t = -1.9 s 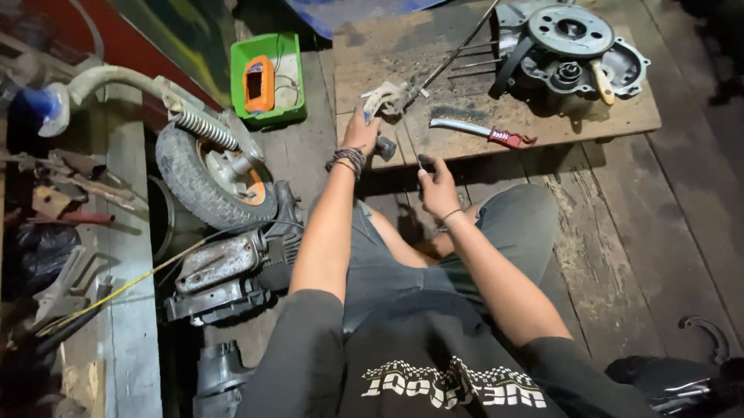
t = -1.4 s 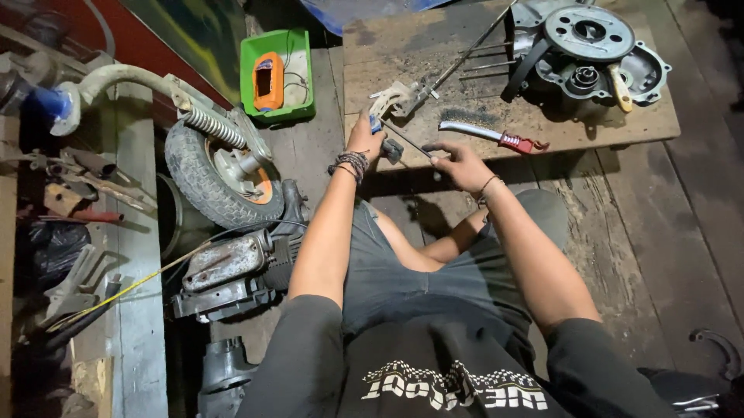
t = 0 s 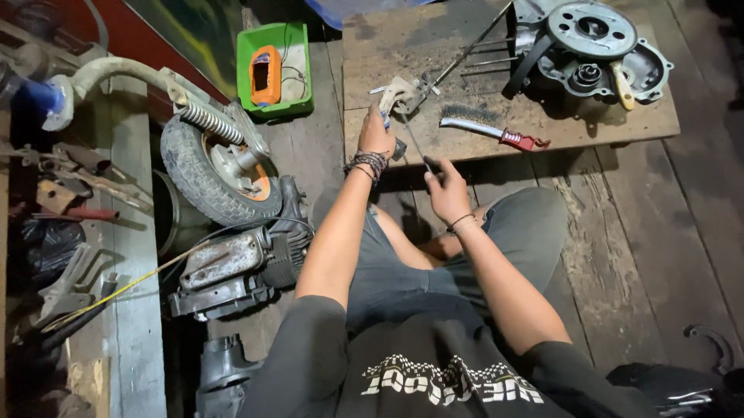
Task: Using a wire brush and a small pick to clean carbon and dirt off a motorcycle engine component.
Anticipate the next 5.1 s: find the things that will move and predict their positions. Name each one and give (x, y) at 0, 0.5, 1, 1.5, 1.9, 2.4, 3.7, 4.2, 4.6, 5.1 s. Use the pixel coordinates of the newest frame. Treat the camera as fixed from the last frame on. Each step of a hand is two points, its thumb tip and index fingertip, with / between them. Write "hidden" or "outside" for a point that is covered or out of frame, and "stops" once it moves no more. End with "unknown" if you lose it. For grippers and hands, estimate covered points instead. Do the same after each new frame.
thin metal scraping pick: (420, 153) (418, 143) (400, 148) (409, 150) (413, 146) (396, 136) (405, 142) (407, 141) (397, 159) (399, 163)
right hand: (426, 176)/(428, 163) (434, 157)/(434, 145) (404, 170)/(404, 152) (416, 171)/(418, 151) (429, 157)/(419, 143) (419, 164)/(403, 142) (433, 162)/(423, 147) (429, 155)/(421, 141) (400, 181)/(402, 162) (401, 191)/(401, 167)

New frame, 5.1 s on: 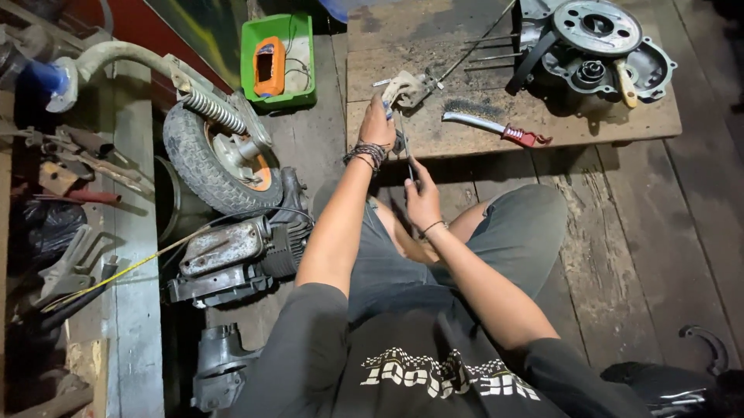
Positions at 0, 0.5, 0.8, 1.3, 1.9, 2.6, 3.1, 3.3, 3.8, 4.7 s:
metal pedal lever assembly with rod: (401, 89) (401, 92) (396, 90) (399, 93) (399, 95) (402, 95) (401, 99) (399, 99) (398, 97) (408, 105)
thin metal scraping pick: (408, 151) (418, 133) (409, 139) (408, 146) (425, 127) (420, 145) (427, 138) (426, 139) (422, 134) (447, 122)
left hand: (390, 118)/(379, 93) (389, 121)/(379, 97) (388, 120)/(375, 95) (389, 122)/(378, 99) (389, 125)/(378, 100) (392, 127)/(381, 101) (389, 131)/(378, 107) (391, 130)/(379, 105) (388, 130)/(375, 108) (397, 137)/(388, 111)
right hand: (409, 179)/(409, 154) (440, 154)/(431, 136) (420, 164)/(418, 145) (408, 172)/(412, 152) (439, 135)/(429, 125) (427, 163)/(425, 147) (439, 144)/(430, 131) (434, 143)/(429, 129) (430, 167)/(427, 146) (441, 143)/(443, 121)

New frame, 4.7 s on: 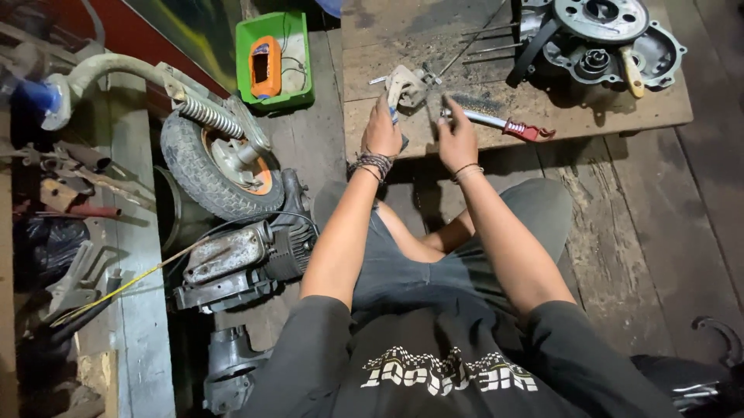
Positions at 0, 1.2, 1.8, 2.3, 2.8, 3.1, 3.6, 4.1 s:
metal pedal lever assembly with rod: (402, 86) (407, 89) (419, 95) (425, 108) (425, 117) (423, 113) stops
thin metal scraping pick: (444, 102) (480, 137) (462, 133) (449, 154) (448, 155) (445, 154) (438, 155) (442, 144)
left hand: (393, 121)/(382, 94) (408, 139)/(397, 122) (401, 150)/(400, 132) (409, 145)/(406, 145) (426, 164)/(415, 152) (430, 174)/(417, 156) (435, 166)/(420, 153) (434, 167)/(418, 154)
right hand: (438, 125)/(440, 102) (473, 156)/(482, 131) (459, 159)/(463, 143) (478, 181)/(465, 161) (475, 187)/(460, 165) (469, 190)/(454, 167) (451, 199)/(444, 164) (466, 172)/(447, 156)

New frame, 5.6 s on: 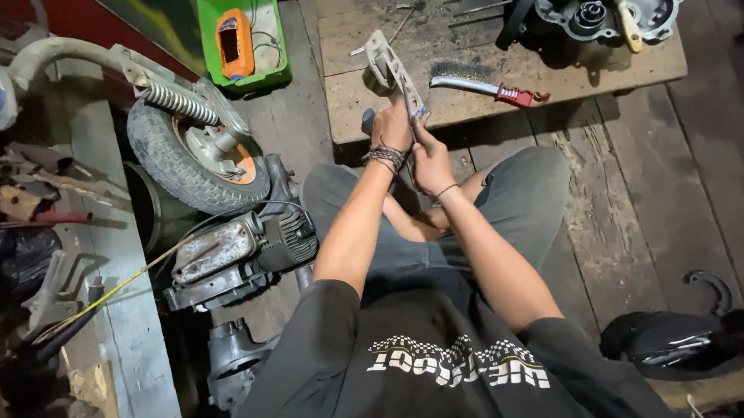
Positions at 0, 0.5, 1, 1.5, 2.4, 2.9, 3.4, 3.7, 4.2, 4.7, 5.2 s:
thin metal scraping pick: (414, 124) (411, 117) (429, 101) (429, 100) (418, 110) (416, 102) (417, 111) (417, 108) (411, 105) (423, 114) (427, 118)
right hand: (417, 146)/(414, 122) (416, 145)/(413, 120) (451, 123)/(437, 109) (456, 123)/(452, 125) (434, 146)/(427, 124) (426, 134)/(422, 117) (432, 146)/(421, 119) (429, 140)/(422, 129) (424, 153)/(419, 114) (429, 133)/(420, 114) (437, 133)/(429, 114)

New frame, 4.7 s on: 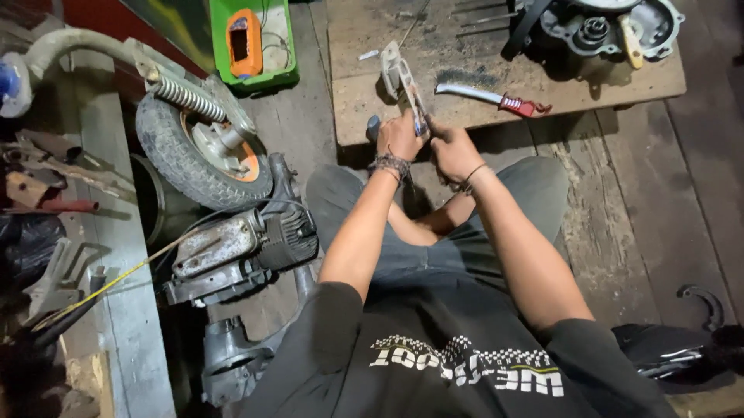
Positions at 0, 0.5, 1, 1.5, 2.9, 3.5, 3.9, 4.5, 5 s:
thin metal scraping pick: (428, 123) (432, 127) (427, 106) (419, 114) (438, 111) (431, 133) (431, 134) (433, 121) (425, 122)
right hand: (433, 142)/(425, 123) (441, 143)/(433, 124) (440, 127)/(437, 122) (436, 153)/(426, 120) (445, 147)/(439, 116) (443, 158)/(436, 131) (458, 175)/(443, 145) (458, 142)/(445, 134) (446, 166)/(434, 131)

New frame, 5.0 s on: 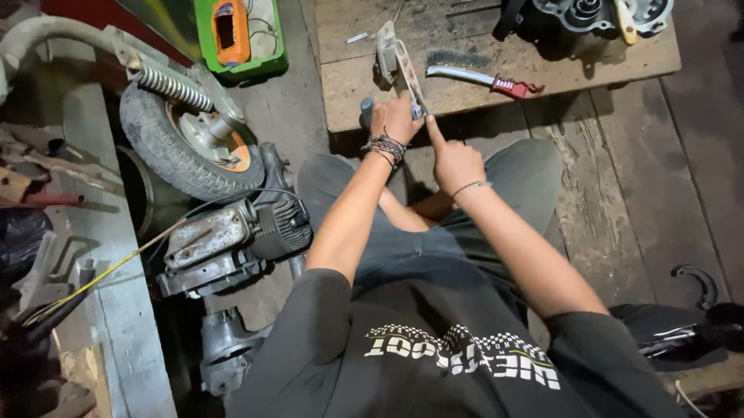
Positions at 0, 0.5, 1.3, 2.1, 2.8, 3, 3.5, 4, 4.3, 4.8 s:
thin metal scraping pick: (424, 107) (430, 99) (424, 106) (445, 120) (438, 118) (432, 115) (430, 117) (427, 121) (426, 121) (432, 113)
right hand: (446, 153)/(434, 116) (465, 122)/(451, 116) (447, 151)/(434, 114) (479, 156)/(462, 133) (467, 149)/(453, 131) (451, 146)/(444, 131) (450, 152)/(442, 130) (444, 158)/(436, 133) (443, 160)/(436, 134) (461, 137)/(453, 133)

